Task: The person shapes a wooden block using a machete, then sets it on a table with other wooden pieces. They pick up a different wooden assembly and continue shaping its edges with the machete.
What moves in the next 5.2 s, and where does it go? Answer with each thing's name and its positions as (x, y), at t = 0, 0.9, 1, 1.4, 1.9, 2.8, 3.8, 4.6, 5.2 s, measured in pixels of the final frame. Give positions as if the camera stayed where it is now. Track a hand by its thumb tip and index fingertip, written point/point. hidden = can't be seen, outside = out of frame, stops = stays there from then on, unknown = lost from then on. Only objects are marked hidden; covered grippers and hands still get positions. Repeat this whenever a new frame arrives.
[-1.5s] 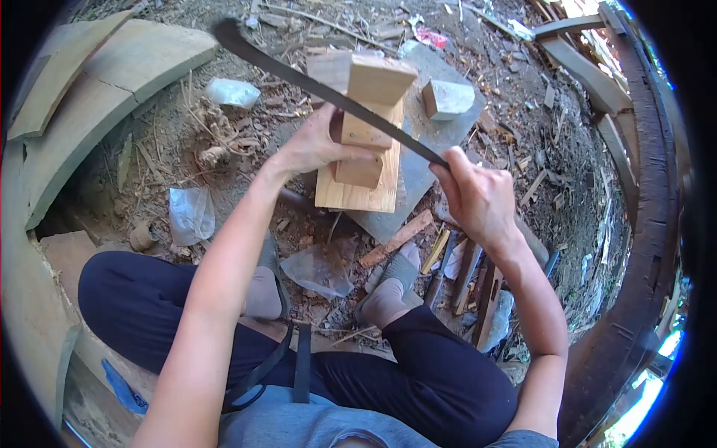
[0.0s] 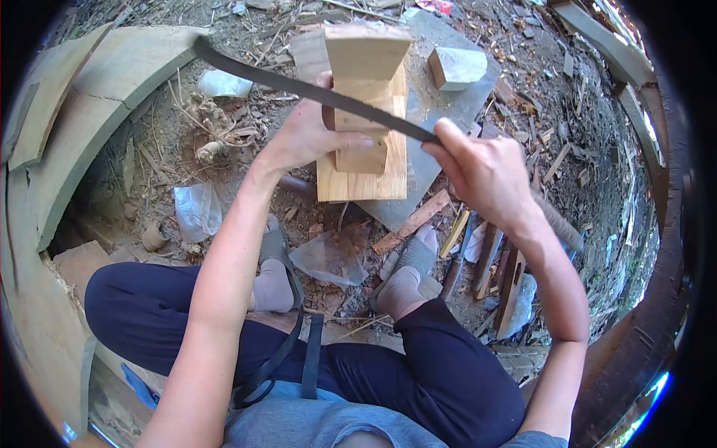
hooked machete: (375, 114) (380, 116) (368, 103) (365, 109) (371, 111) (376, 115) (372, 116) (384, 117) (485, 148)
left hand: (374, 147)/(352, 67) (375, 142)/(354, 77) (372, 143)/(351, 82) (377, 146)/(354, 79) (374, 143)/(350, 78) (375, 141)/(353, 77) (373, 138)/(348, 78) (376, 138)/(351, 73) (383, 122)/(357, 77)
right hand: (429, 148)/(452, 144) (428, 140)/(446, 137) (431, 142)/(447, 128) (427, 145)/(442, 133) (427, 140)/(445, 132) (431, 144)/(445, 135) (431, 144)/(447, 137) (461, 166)/(480, 162) (491, 200)/(494, 192)

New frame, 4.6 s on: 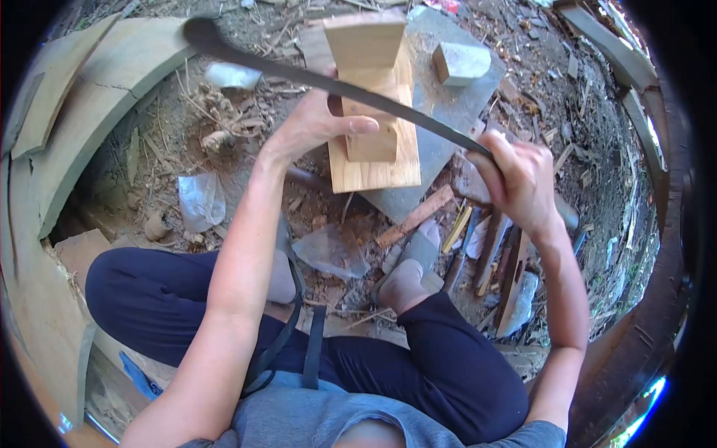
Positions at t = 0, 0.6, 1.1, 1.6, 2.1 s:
hooked machete: (392, 108) (489, 143) (485, 156) (480, 171) (527, 188)
angled wooden assembly with flat base: (370, 112) (375, 109) (345, 102) (356, 116) (400, 124)
left hand: (384, 126)/(360, 65) (390, 112)/(366, 69) (324, 69)/(318, 48) (324, 81)/(331, 62) (374, 93)/(375, 72)
right hand: (466, 156)/(485, 153) (494, 195)/(497, 188) (487, 200)/(492, 193) (484, 202)/(492, 193) (411, 163)/(445, 91)

